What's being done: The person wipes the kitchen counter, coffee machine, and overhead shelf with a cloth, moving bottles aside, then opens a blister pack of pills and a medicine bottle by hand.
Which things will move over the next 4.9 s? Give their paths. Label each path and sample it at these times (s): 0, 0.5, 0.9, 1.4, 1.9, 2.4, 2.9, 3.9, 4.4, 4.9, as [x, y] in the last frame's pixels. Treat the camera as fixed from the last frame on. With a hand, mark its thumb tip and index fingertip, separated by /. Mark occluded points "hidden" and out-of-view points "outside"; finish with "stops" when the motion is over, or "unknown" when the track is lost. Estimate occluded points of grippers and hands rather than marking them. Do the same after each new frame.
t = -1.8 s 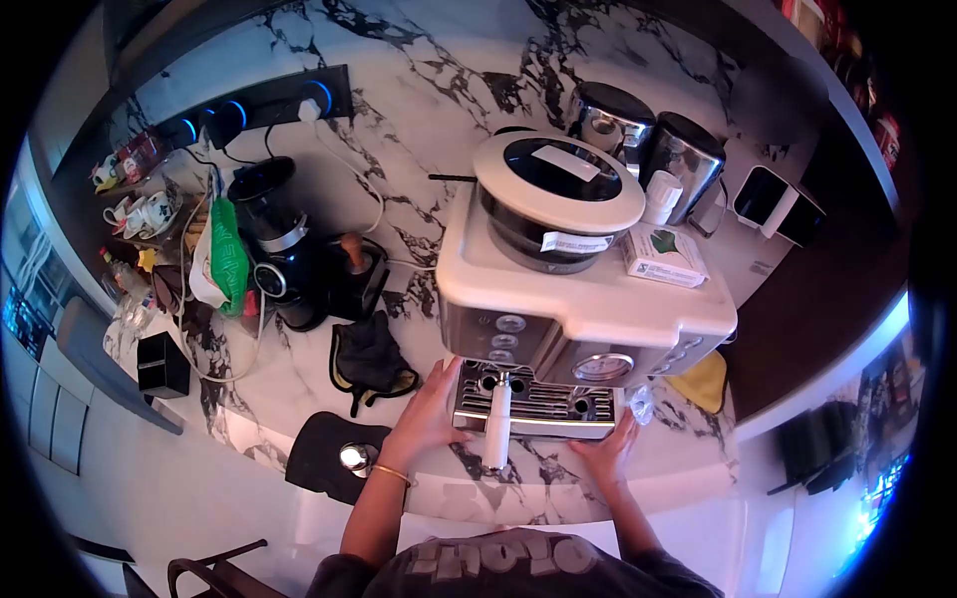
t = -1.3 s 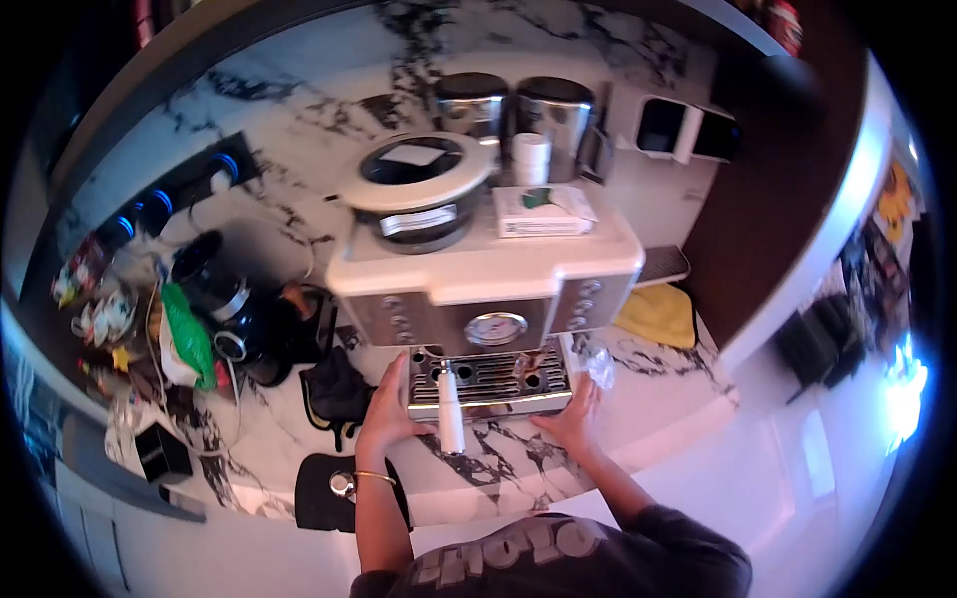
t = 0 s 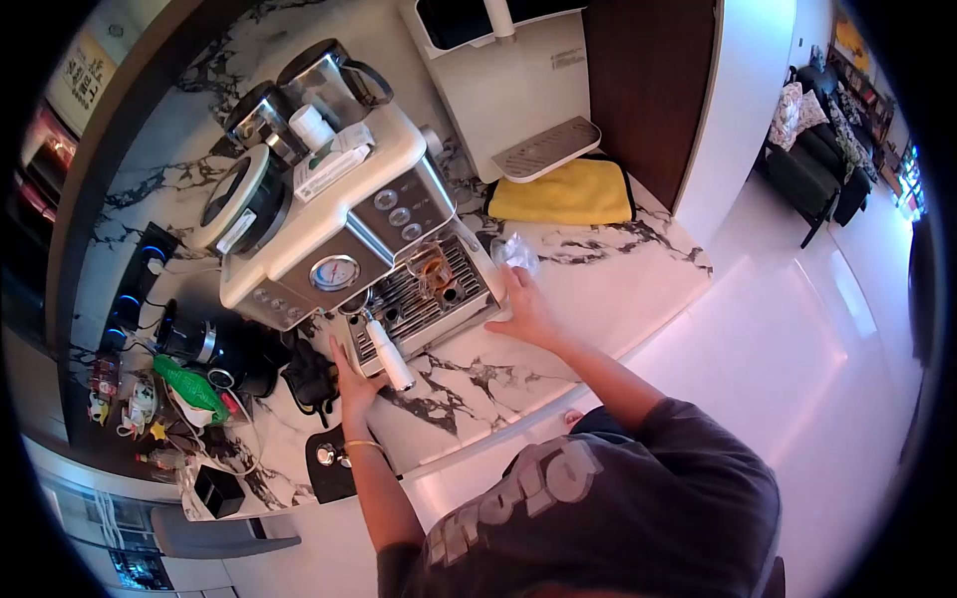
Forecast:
dark grey and yellow cloth: [308, 375] [308, 375] [308, 375] [306, 388] [283, 472] [285, 467] [252, 511] [231, 486] [236, 476] [193, 502]
black knock box: [218, 490] [218, 490] [218, 490] [218, 490] [218, 490] [218, 490] [213, 491] [301, 305] [280, 327] [280, 327]
white paper towel: [191, 490] [191, 490] [191, 490] [191, 490] [191, 490] [191, 490] [191, 490] [191, 490] [197, 488] [249, 448]
left hand: [392, 376]/[333, 334] [390, 374]/[342, 356] [382, 395]/[346, 362] [319, 394]/[305, 370] [306, 479]/[293, 464] [302, 482]/[288, 463] [262, 509]/[252, 492] [241, 494]/[228, 478] [249, 490]/[232, 471] [195, 505]/[187, 495]
right hand: [489, 322]/[507, 265] [559, 248]/[560, 241] [579, 197]/[576, 184] [352, 447]/[341, 440] [367, 447]/[358, 443] [227, 511]/[215, 499] [221, 511]/[217, 505] [314, 318]/[306, 300] [214, 489]/[209, 480] [248, 468]/[238, 456]

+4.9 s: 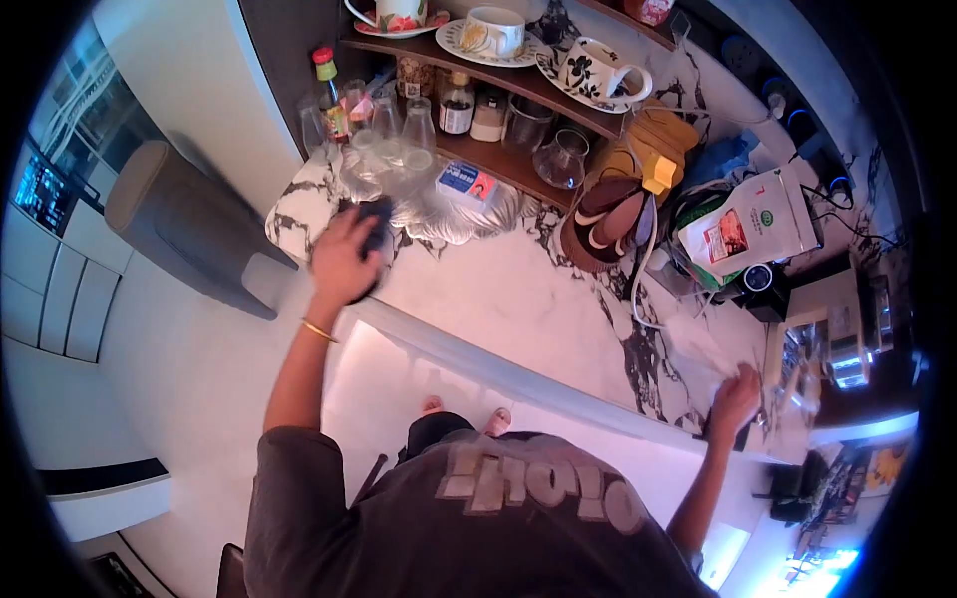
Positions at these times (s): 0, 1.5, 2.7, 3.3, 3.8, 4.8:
dark grey and yellow cloth: [369, 239] [577, 243] [300, 189] [410, 292] [610, 392] [613, 409]
white paper towel: [706, 344] [721, 385] stops
brown coaster holder with yellow star: [610, 218] [656, 326] [586, 277] [598, 244] stops
left hand: [372, 252]/[373, 219] [596, 273]/[599, 233] [312, 202]/[306, 175] [421, 306]/[410, 272] [594, 389]/[625, 380] [586, 417]/[617, 411]
right hand: [730, 381]/[740, 366] [628, 369]/[639, 354] [571, 339]/[582, 331] [603, 431]/[609, 423] [534, 578]/[543, 586] [575, 597]/outside

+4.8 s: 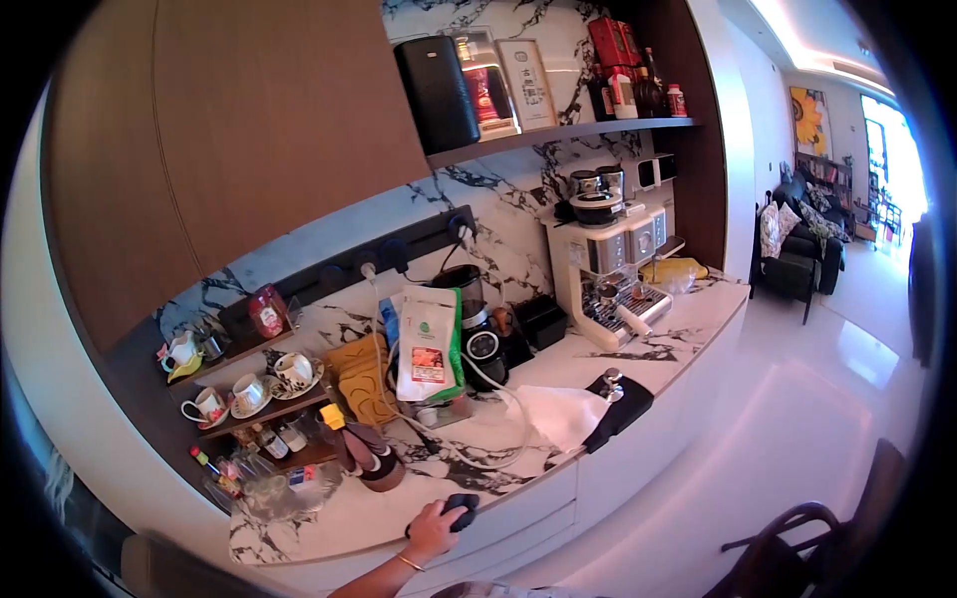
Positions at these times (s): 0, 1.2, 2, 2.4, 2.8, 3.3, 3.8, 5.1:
dark grey and yellow cloth: [456, 511] [467, 500] [476, 496] [472, 499] [484, 495] [643, 364] [690, 373] [534, 108]
wooden chair with curved back: [792, 553] [700, 525] [677, 523] [653, 512] stops
left hand: [453, 530]/[464, 510] [458, 513]/[467, 494] [478, 508]/[474, 491] [472, 515]/[479, 498] [500, 503]/[475, 482] [659, 377]/[638, 356] [695, 375]/[682, 371] [522, 96]/[500, 93]
right hand: [742, 588]/[750, 589] [656, 472]/[666, 466] [669, 434]/[668, 427] [663, 357]/[666, 338] [662, 356]/[663, 339] [679, 353]/[673, 346] [788, 444]/[789, 450] [674, 233]/[667, 237]

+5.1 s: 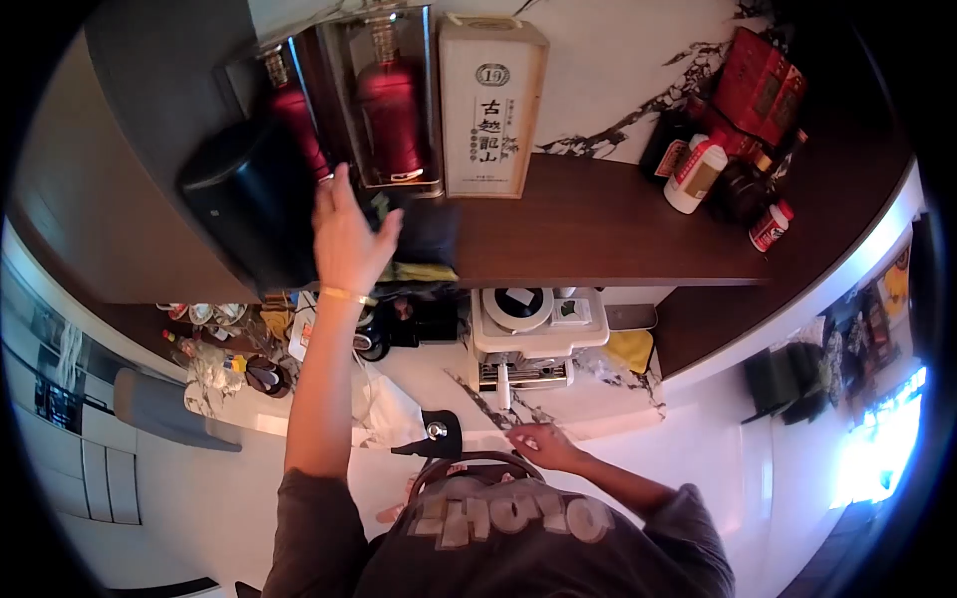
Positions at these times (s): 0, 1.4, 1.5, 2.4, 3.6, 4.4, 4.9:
dark grey and yellow cloth: [414, 244] [615, 197] [621, 216] [646, 215] [694, 236] [737, 248] [701, 262]
supplement bottle with red cap and label: [770, 226] [770, 226] [770, 226] [770, 226] [784, 223] [797, 221] [772, 232]
left hand: [408, 209]/[381, 181] [666, 210]/[647, 179] [672, 235]/[660, 201] [694, 229]/[687, 206] [740, 253]/[736, 229] [771, 273]/[767, 244] [718, 290]/[736, 273]
right hand: [515, 438]/[510, 431] [711, 249]/[728, 233] [698, 211]/[727, 195] [729, 220]/[737, 214] [763, 226]/[794, 219] [795, 225]/[814, 231] [765, 229]/[786, 233]

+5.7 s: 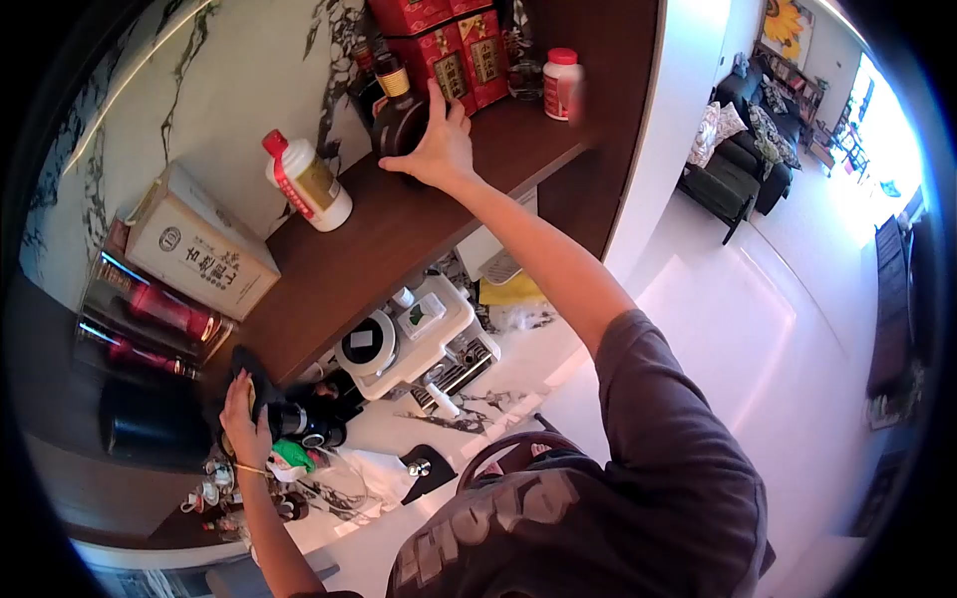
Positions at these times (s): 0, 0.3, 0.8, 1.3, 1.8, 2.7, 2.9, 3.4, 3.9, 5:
dark grey and yellow cloth: [250, 386] [247, 393] [280, 334] [282, 317] [285, 301] [286, 318] stops
round dark liquor bottle: [404, 124] [476, 78] [483, 81] [483, 81] hidden hidden hidden hidden hidden hidden
white and green medicine box: [422, 315] [422, 315] [422, 315] [422, 315] [422, 315] [433, 323] [453, 397] [466, 437] [460, 459] [482, 455]
silver pill blister pack: hidden hidden hidden hidden hidden hidden hidden [473, 438] [481, 428] [502, 418]
narrow pill blister strip: hidden hidden hidden hidden [523, 381] hidden hidden [509, 434] hidden [564, 450]
left hand: [261, 410]/[247, 376] [267, 405]/[254, 368] [324, 312]/[304, 282] unknown
right hand: [390, 162]/[441, 80] [454, 112]/[511, 51] [436, 107]/[454, 76] [433, 115]/[433, 108] [530, 365]/[528, 361] [446, 335]/[443, 316] [461, 388]/[467, 392] [486, 428]/[491, 423] [499, 419]/[496, 413] [515, 416]/[516, 419]

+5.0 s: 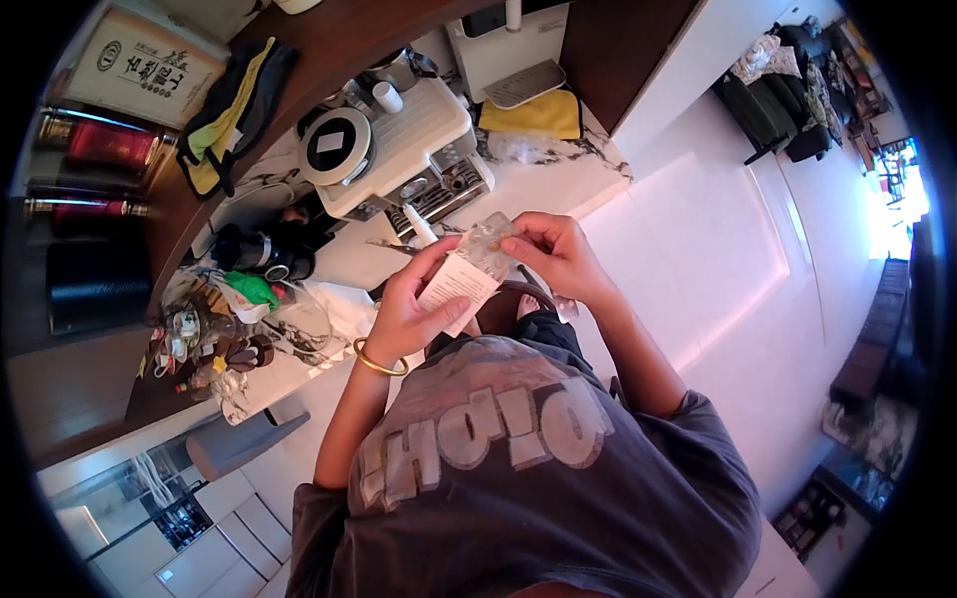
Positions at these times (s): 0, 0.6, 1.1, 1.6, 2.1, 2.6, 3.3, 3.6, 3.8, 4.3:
white and green medicine box: [458, 290] [430, 110] [418, 132] stops
silver pill blister pack: [490, 244] [523, 220] [514, 218] [506, 249] [493, 243] [482, 220] [489, 231] [487, 224] [425, 130] [427, 104]
narrow pill blister strip: [565, 305] [569, 290] [544, 287] [534, 297] [540, 284] [512, 278] [526, 272] [523, 266] [532, 240] [520, 223]
left hand: [465, 303]/[454, 239] [420, 131]/[415, 106] [510, 219]/[506, 203] [498, 241]/[495, 236] [490, 235]/[489, 233] [475, 218]/[473, 217] [481, 221]/[480, 221] [472, 212]/[472, 214] [417, 147]/[416, 143] [522, 224]/[514, 183]
right hand: [508, 244]/[509, 249] [540, 220]/[543, 213] [525, 219]/[524, 213] [514, 231]/[508, 224] [504, 235]/[493, 226] [487, 227]/[482, 222] [491, 224]/[482, 216] [507, 206]/[482, 213] [514, 198]/[500, 211] [521, 174]/[511, 194]

